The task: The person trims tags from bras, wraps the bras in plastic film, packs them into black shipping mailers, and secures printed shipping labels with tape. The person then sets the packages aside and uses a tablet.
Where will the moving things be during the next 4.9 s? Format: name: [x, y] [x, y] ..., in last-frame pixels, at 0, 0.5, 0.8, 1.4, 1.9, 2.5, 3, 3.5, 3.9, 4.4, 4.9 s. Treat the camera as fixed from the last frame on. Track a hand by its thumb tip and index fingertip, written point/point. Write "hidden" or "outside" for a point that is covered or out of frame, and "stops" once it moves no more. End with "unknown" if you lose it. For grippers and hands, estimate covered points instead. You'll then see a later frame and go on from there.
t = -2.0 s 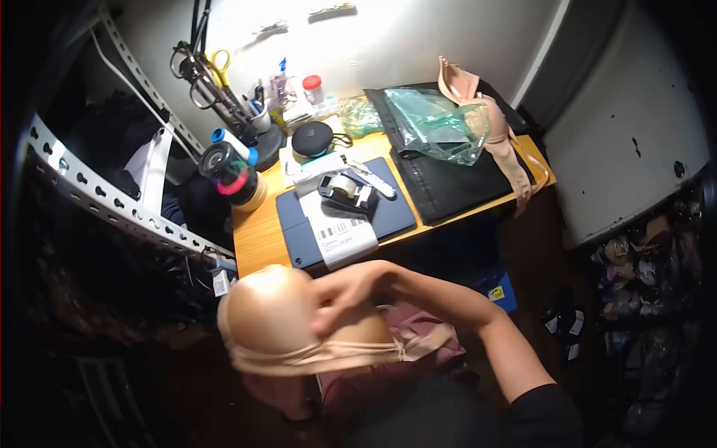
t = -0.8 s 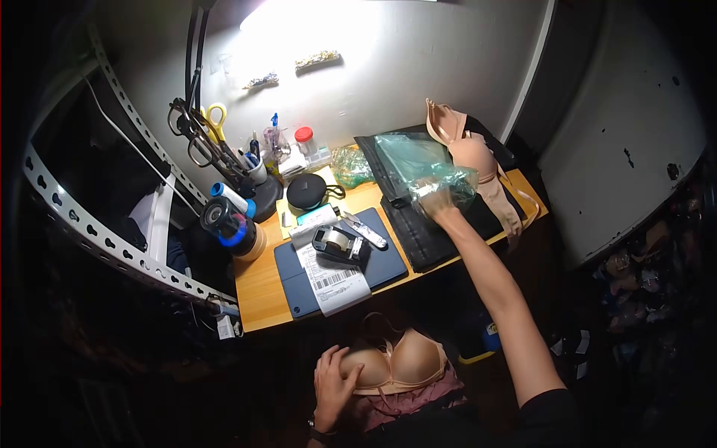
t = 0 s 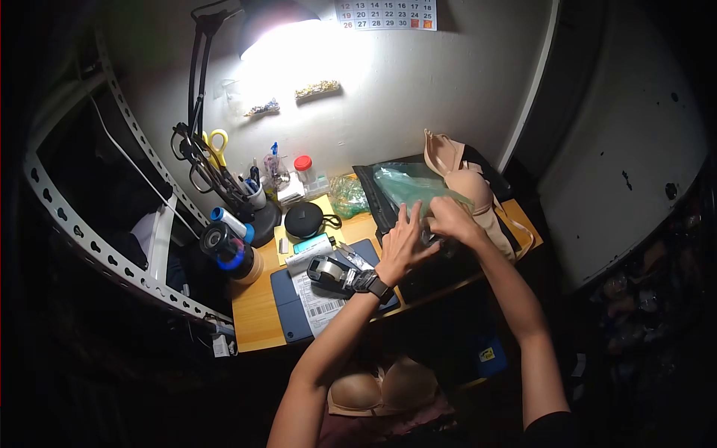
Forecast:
clear plastic bag: hidden [437, 214] [411, 218] [400, 305] [385, 324] [362, 375] [386, 369] [386, 357] [376, 360] [357, 379] [282, 394]
green plastic bag: [412, 193] [405, 198] [406, 206] stops
left hand: [433, 240]/[418, 203] [399, 242]/[378, 190] [373, 203]/[376, 207] [378, 291]/[379, 300] [302, 332]/[311, 333] [283, 360]/[291, 356] [388, 373]/[389, 368] [369, 368]/[374, 369] [351, 372]/[337, 375] [339, 396]/[344, 400] [284, 400]/[283, 387]
right hand: [428, 226]/[430, 221] [473, 145]/[481, 170] [442, 170]/[450, 185] [434, 283]/[439, 264] [479, 267]/[471, 258] [441, 348]/[439, 333] [394, 361]/[394, 344] [394, 365]/[407, 338] [408, 336]/[400, 342] [382, 364]/[374, 357] [364, 405]/[370, 384]

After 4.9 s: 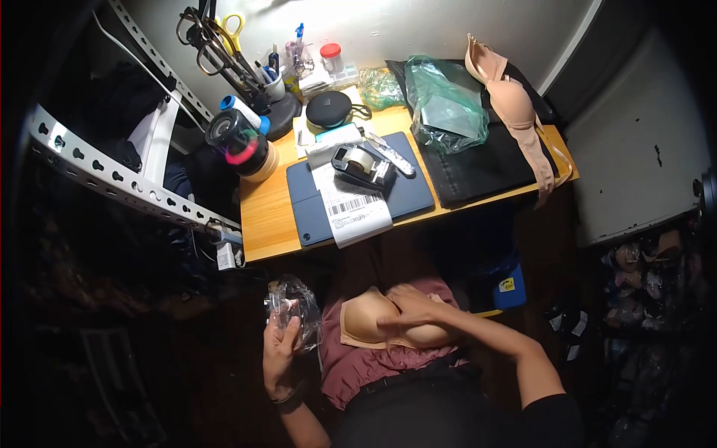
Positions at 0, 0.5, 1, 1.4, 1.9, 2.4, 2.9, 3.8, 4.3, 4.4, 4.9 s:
beige padded bra: [394, 320] [461, 302] [412, 309] [404, 297] [397, 292] [386, 285] [396, 285] [380, 292] stops
clear plastic bag: [294, 311] [402, 287] [395, 284] [408, 296] [403, 295] [390, 287] [403, 287] [396, 288] [387, 298] [388, 300] [391, 312]
left hand: [296, 319]/[295, 303] [383, 294]/[390, 280] [378, 294]/[377, 285] [438, 344]/[453, 320] [361, 280]/[344, 272] [393, 338]/[367, 289] [375, 315]/[369, 314] [367, 334]/[375, 316] [330, 330]/[326, 322] [336, 334]/[335, 328] [354, 378]/[357, 370]
right hand: [382, 326]/[388, 301] [453, 289]/[450, 291] [405, 316]/[386, 293] [391, 303]/[381, 284] [395, 299]/[389, 286] [398, 260]/[388, 261] [440, 288]/[415, 282] [432, 293]/[430, 274] [445, 305]/[447, 299] [446, 304]/[447, 297] [463, 335]/[466, 326]

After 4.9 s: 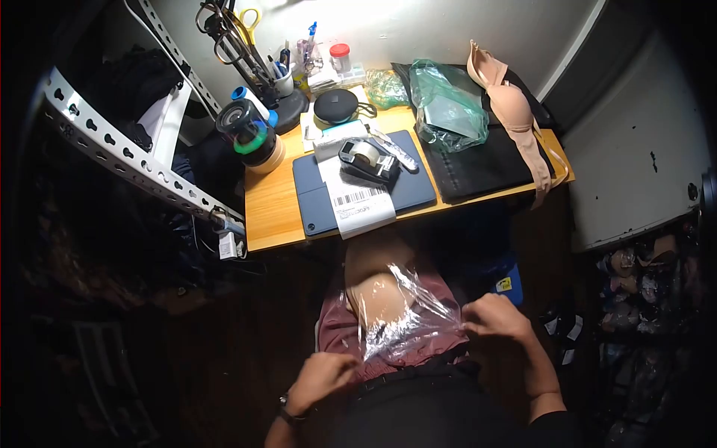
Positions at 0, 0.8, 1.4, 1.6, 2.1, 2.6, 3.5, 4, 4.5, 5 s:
beige padded bra: [379, 280] [379, 280] [379, 280] [379, 280] [379, 280] [379, 280] [384, 285] [382, 286] [385, 295] [384, 283]
clear plastic bag: [392, 305] [382, 298] [382, 298] [382, 298] [386, 299] [388, 297] [389, 288] [386, 289] [384, 297] [384, 287]
black tape dispenser: [369, 161] [361, 185] [362, 180] stops
left hand: [355, 369]/[358, 362] [359, 218]/[330, 174] [363, 205]/[374, 193] [363, 206]/[374, 196] [352, 343]/[359, 315] [359, 332]/[367, 330] [346, 302]/[348, 309] [347, 301]/[349, 306] [348, 301]/[349, 307] [326, 287]/[303, 268]
right hand: [464, 327]/[466, 319] [367, 179]/[382, 179] [375, 217]/[382, 224] [417, 201]/[418, 221] [445, 254]/[450, 245] [440, 312]/[432, 316] [423, 216]/[426, 220] [379, 248]/[383, 250] [366, 294]/[351, 267] [396, 203]/[390, 193]

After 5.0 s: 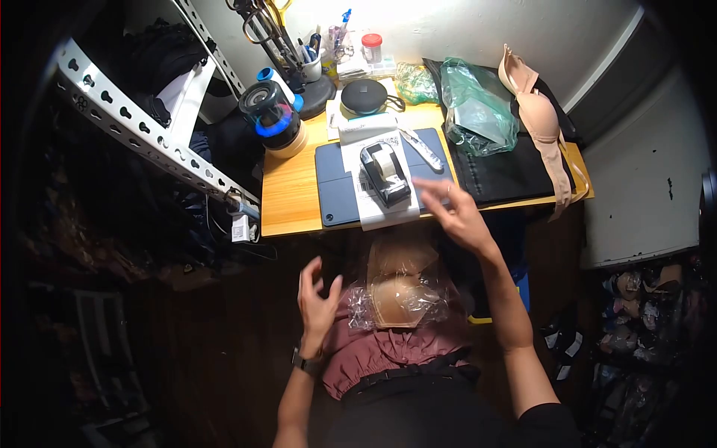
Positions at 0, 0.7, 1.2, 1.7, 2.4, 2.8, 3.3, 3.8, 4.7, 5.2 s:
beige padded bra: [400, 280] [400, 280] [407, 283] [411, 282] [411, 282] [411, 282] [408, 271] [415, 282] [421, 305] [416, 310]
clear plastic bag: [400, 284] [400, 284] [407, 288] [410, 285] [410, 285] [410, 285] [408, 275] [415, 283] [425, 306] [419, 311]
black shipping mailer: [504, 164] [504, 164] [504, 164] [504, 164] [504, 164] [504, 164] [504, 164] [504, 164] [505, 172] [477, 253]
left hand: [339, 280]/[317, 259] [386, 201]/[402, 185] [406, 288]/[390, 264] [400, 266]/[390, 243] [386, 190]/[398, 167] [398, 225]/[408, 202] [421, 292]/[403, 265] [419, 295]/[399, 273] [430, 311]/[422, 280] [416, 285]/[429, 266]
right hand: [420, 203]/[415, 192] [391, 224]/[397, 225] [406, 289]/[404, 275] [410, 257]/[417, 250] [415, 197]/[420, 206] [418, 271]/[428, 258] [430, 285]/[434, 258] [412, 281]/[420, 266] [507, 148]/[508, 145] [442, 292]/[439, 284]

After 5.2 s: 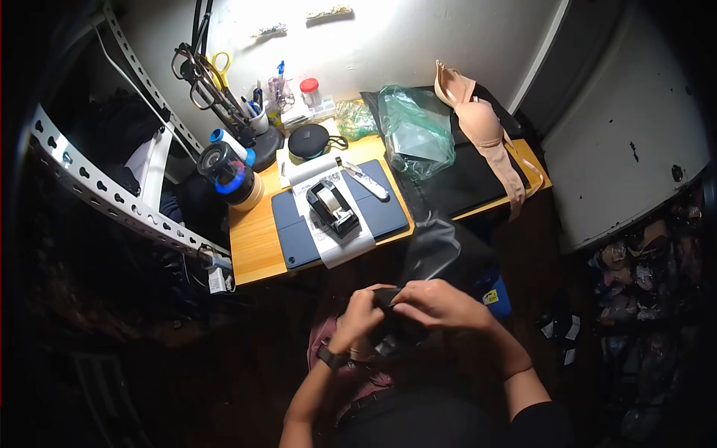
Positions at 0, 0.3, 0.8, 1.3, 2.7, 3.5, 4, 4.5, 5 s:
beige padded bra: [391, 332] [390, 335] [429, 338] [431, 340] [373, 305] [369, 312] [366, 335] hidden hidden
clear plastic bag: [394, 332] [392, 335] [429, 338] [431, 340] [384, 305] [370, 303] [368, 337] hidden hidden
black shipping mailer: [431, 269] [359, 297] [362, 306] [392, 292] [384, 337] [377, 341] [369, 348] [371, 323] [365, 307]
left hand: [383, 308]/[392, 289] [329, 300]/[333, 299] [346, 324]/[344, 319] [388, 335]/[387, 309] [350, 336]/[363, 310] [344, 358]/[351, 310] [353, 365]/[351, 306] [341, 321]/[342, 315] [344, 331]/[330, 316]
right hand: [399, 310]/[397, 304] [384, 301]/[399, 295] [429, 347]/[427, 320] [423, 316]/[426, 311] [434, 316]/[430, 299] [445, 327]/[449, 311] [415, 336]/[409, 317] [407, 309]/[397, 295] [402, 312]/[400, 304]

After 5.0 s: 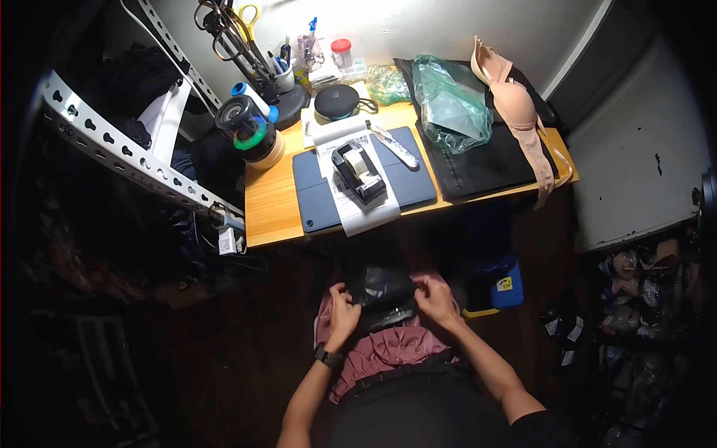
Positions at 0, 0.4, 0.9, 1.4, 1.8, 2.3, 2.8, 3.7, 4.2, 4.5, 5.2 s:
black shipping mailer: [381, 280] [385, 275] [380, 275] [381, 269] [381, 271] [380, 273] [381, 281] [380, 274] [375, 281] [356, 297] [379, 311]
left hand: [355, 303]/[343, 286] [361, 296]/[348, 285] [367, 306]/[370, 303] [354, 303]/[363, 302] [350, 304]/[358, 305] [348, 305]/[358, 303] [349, 305]/[359, 311] [349, 299]/[349, 296] [342, 283]/[343, 292] [316, 292]/[327, 284] [337, 291]/[356, 287]
right hand: [419, 288]/[417, 280] [415, 277]/[423, 262] [349, 275]/[353, 253] [365, 306]/[362, 300] [358, 318]/[356, 312] [356, 311]/[356, 305] [465, 264]/[464, 261] [417, 282]/[413, 275] [465, 275]/[468, 284] [463, 293]/[467, 294] [456, 307]/[459, 303]

